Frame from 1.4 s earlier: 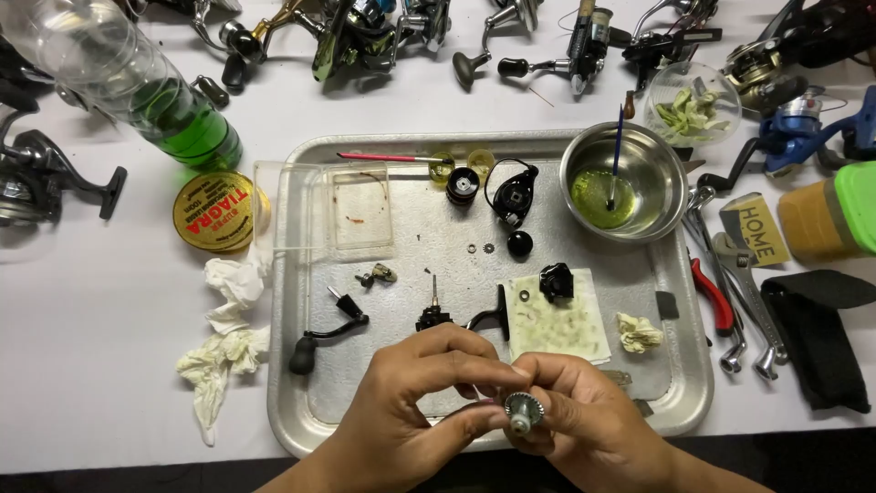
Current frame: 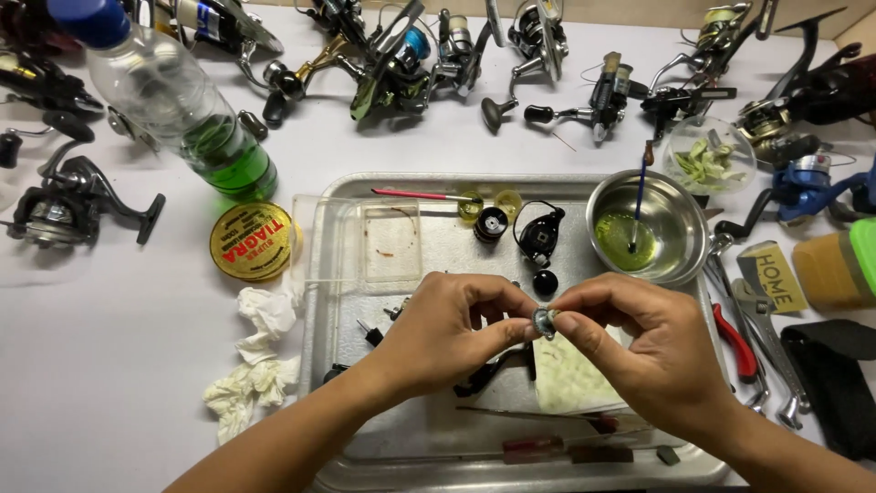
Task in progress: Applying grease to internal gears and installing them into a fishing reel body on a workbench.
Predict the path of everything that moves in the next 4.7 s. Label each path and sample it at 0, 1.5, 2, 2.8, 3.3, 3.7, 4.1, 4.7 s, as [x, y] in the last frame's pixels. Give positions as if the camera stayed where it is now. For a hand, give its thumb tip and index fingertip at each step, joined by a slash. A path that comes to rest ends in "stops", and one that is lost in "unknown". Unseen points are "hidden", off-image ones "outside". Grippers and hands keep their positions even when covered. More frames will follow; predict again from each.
silver drive gear with shaft: [543, 322] [517, 320] [516, 316] [514, 310] [520, 335] [511, 319] [514, 322] [516, 328]
pink-handled brush: [426, 194] [481, 154] [478, 175] [697, 284] [659, 316] [657, 325] [644, 335] [641, 341]
left hand: [540, 328]/[542, 324] [507, 321]/[511, 317] [504, 318]/[510, 314] [509, 314]/[517, 311] [514, 331]/[521, 326] [509, 317]/[515, 316] [510, 319]/[517, 318] [512, 324]/[520, 322]
right hand: [558, 321]/[554, 315] [481, 176]/[484, 163] [474, 191]/[479, 177] [663, 290]/[694, 276] [621, 323]/[656, 308] [616, 328]/[652, 316] [603, 337]/[634, 326] [599, 338]/[631, 334]

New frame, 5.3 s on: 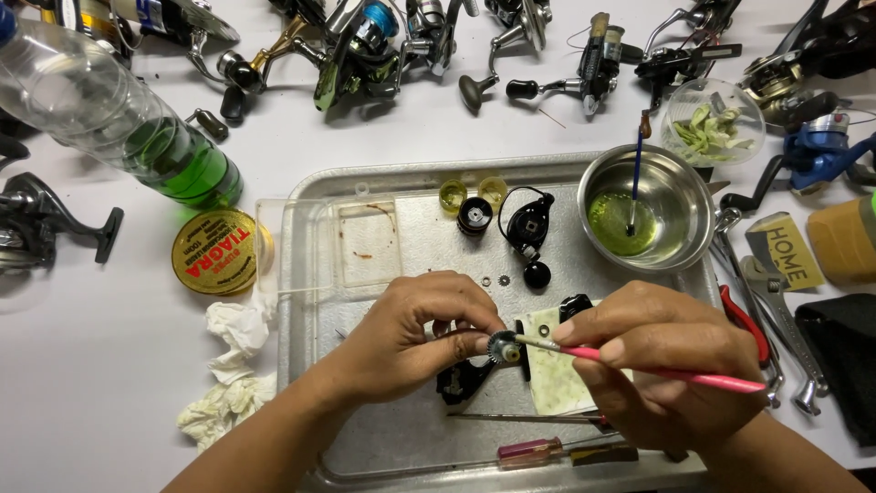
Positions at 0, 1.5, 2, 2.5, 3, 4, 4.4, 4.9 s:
silver drive gear with shaft: [505, 348] [505, 330] [505, 330] [495, 331] [496, 342] [503, 361] [496, 362] [496, 357]
pink-handled brush: [630, 362] [596, 380] [606, 385] [619, 373] [625, 364] [613, 317] [619, 311] [627, 317]
left hand: [498, 344]/[506, 343] [497, 329]/[500, 326] [493, 328]/[500, 325] [490, 329]/[497, 324] [494, 335]/[501, 335] [499, 353]/[508, 358] stops
right hand: [588, 355]/[617, 356] [549, 369]/[576, 366] [558, 369]/[586, 375] [574, 363]/[611, 369] [576, 352]/[605, 353] [589, 337]/[607, 315] [599, 328]/[614, 309] [601, 333]/[619, 318]

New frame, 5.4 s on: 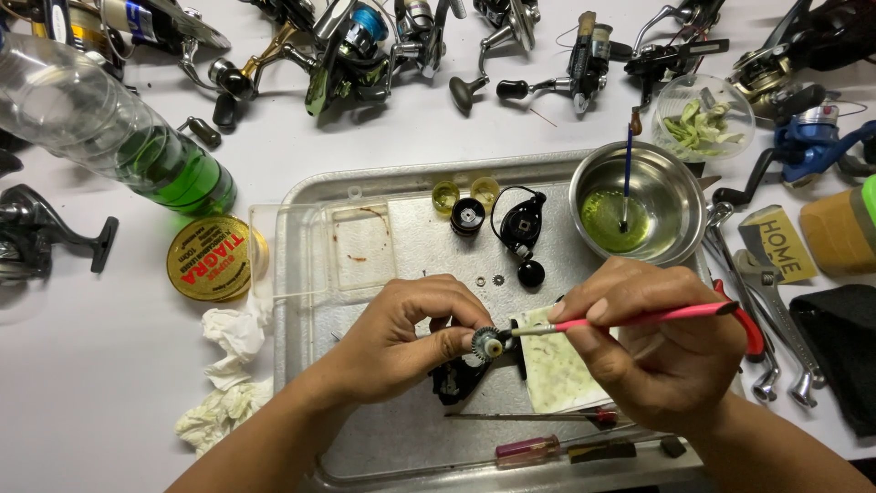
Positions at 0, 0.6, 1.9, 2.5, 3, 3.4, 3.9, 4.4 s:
silver drive gear with shaft: [487, 344] [491, 319] [486, 312] [483, 311] [479, 316] [477, 316] [484, 326] [491, 338]
pink-handled brush: [613, 320] [605, 373] [569, 386] [565, 390] [588, 387] [606, 363] [607, 352] [601, 288]
left hand: [483, 339]/[492, 344] [482, 322]/[483, 325] [478, 318]/[479, 316] [474, 319]/[477, 314] [469, 320]/[476, 315] [467, 320]/[477, 315] [477, 326]/[488, 320] [483, 334]/[493, 339]
right hand: [574, 325]/[595, 316] [558, 356]/[594, 368] [536, 376]/[561, 379] [530, 385]/[569, 386] [549, 364]/[593, 385] [574, 336]/[592, 359] [582, 337]/[610, 340] [610, 304]/[607, 283]

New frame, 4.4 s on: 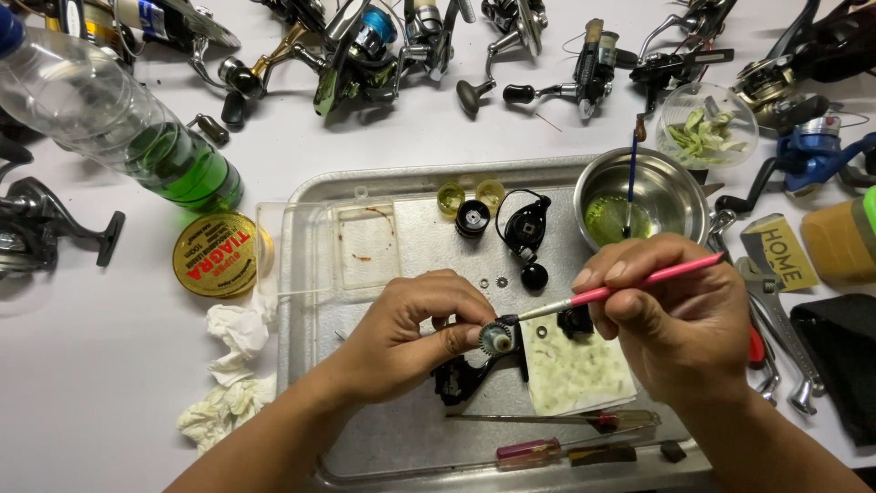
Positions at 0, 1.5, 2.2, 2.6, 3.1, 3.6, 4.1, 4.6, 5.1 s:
silver drive gear with shaft: [497, 338] [495, 349] [488, 335] [486, 323] [478, 309] [419, 235] [418, 238] [420, 241] [470, 276]
pink-handled brush: [608, 290] [595, 292] [602, 295] [603, 299] [631, 273] [574, 207] [471, 176] [474, 178] [636, 298]
left hand: [490, 334]/[498, 340] [492, 336]/[500, 341] [484, 327]/[492, 330] [479, 322]/[490, 319] [471, 316]/[480, 315] [411, 250]/[409, 246] [415, 245]/[410, 243] [410, 247]/[411, 251] [460, 288]/[454, 282]
right hand: [616, 307]/[614, 286] [591, 302]/[610, 287] [592, 305]/[614, 293] [586, 315]/[614, 292] [613, 275]/[645, 268] [544, 220]/[555, 205] [462, 178]/[459, 171] [469, 183]/[465, 182] [601, 295]/[640, 291]

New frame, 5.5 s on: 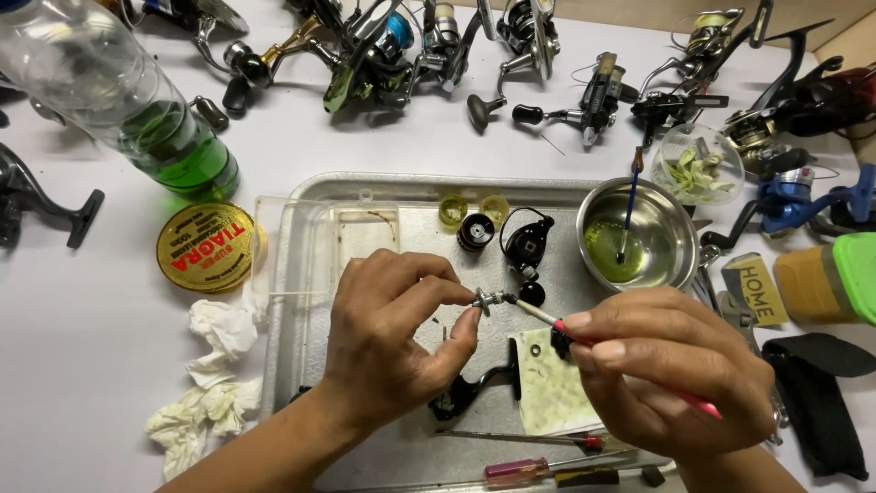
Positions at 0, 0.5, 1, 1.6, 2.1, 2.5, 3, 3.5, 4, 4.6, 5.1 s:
silver drive gear with shaft: [486, 301] [487, 304] [498, 315] [503, 336] [506, 336] [505, 334] [498, 316] stops
pink-handled brush: [602, 349] [583, 361] [581, 336] [547, 338] [551, 340] [551, 341] [614, 389] [581, 383] [585, 388] [588, 391] [624, 351]
left hand: [475, 310]/[463, 302] [475, 312]/[468, 303] [483, 319]/[477, 312] [498, 333]/[487, 329] [498, 333]/[488, 329] [495, 331]/[487, 328] [484, 317]/[477, 318] [482, 315]/[475, 320] [487, 318]/[478, 317] stops
right hand: [585, 352]/[606, 352] [564, 378]/[583, 368] [554, 330]/[555, 323] [536, 337]/[527, 322] [527, 339]/[533, 326] [529, 338]/[525, 321] [566, 397]/[600, 379] [541, 383]/[565, 375] [553, 387]/[570, 376] [555, 396]/[576, 378] [583, 353]/[624, 354]

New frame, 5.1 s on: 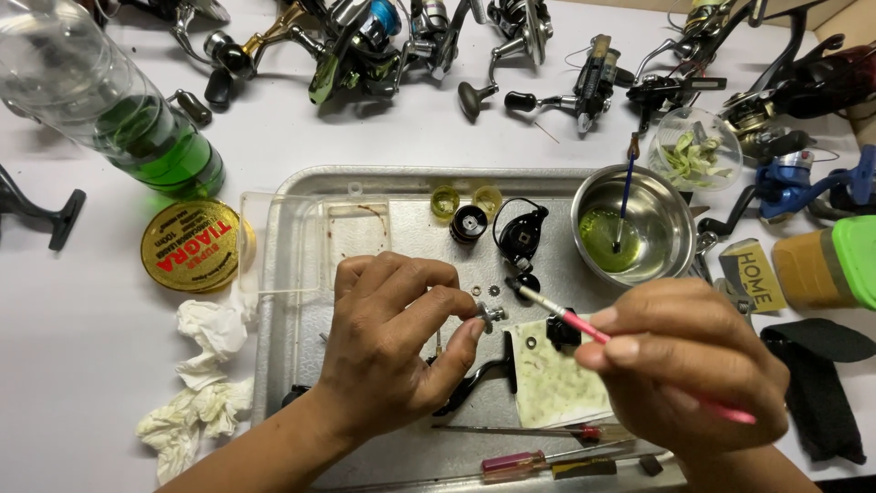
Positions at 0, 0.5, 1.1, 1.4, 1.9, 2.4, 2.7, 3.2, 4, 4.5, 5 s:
silver drive gear with shaft: [489, 315] [442, 286] [441, 282] [442, 283] [459, 295] [460, 295] [461, 295] [474, 296] [481, 296] stops
pink-handled brush: [619, 345] [482, 179] [464, 183] [505, 182] [574, 351] [549, 350] [553, 352] [569, 343] [581, 336] [582, 353] [572, 358]
left hand: [479, 319]/[467, 317] [431, 296]/[421, 292] [428, 293]/[419, 287] [427, 293]/[420, 290] [445, 300]/[435, 299] [447, 302]/[437, 301] [446, 299]/[439, 301] [464, 308]/[451, 298] [468, 307]/[460, 295] stops
right hand: [577, 348]/[619, 349] [473, 188]/[471, 175] [459, 188]/[453, 179] [490, 193]/[501, 181] [552, 354]/[587, 355] [524, 352]/[548, 349] [529, 352]/[552, 353] [540, 341]/[575, 345] [557, 335]/[587, 339] [557, 349]/[584, 353] [544, 354]/[569, 359]

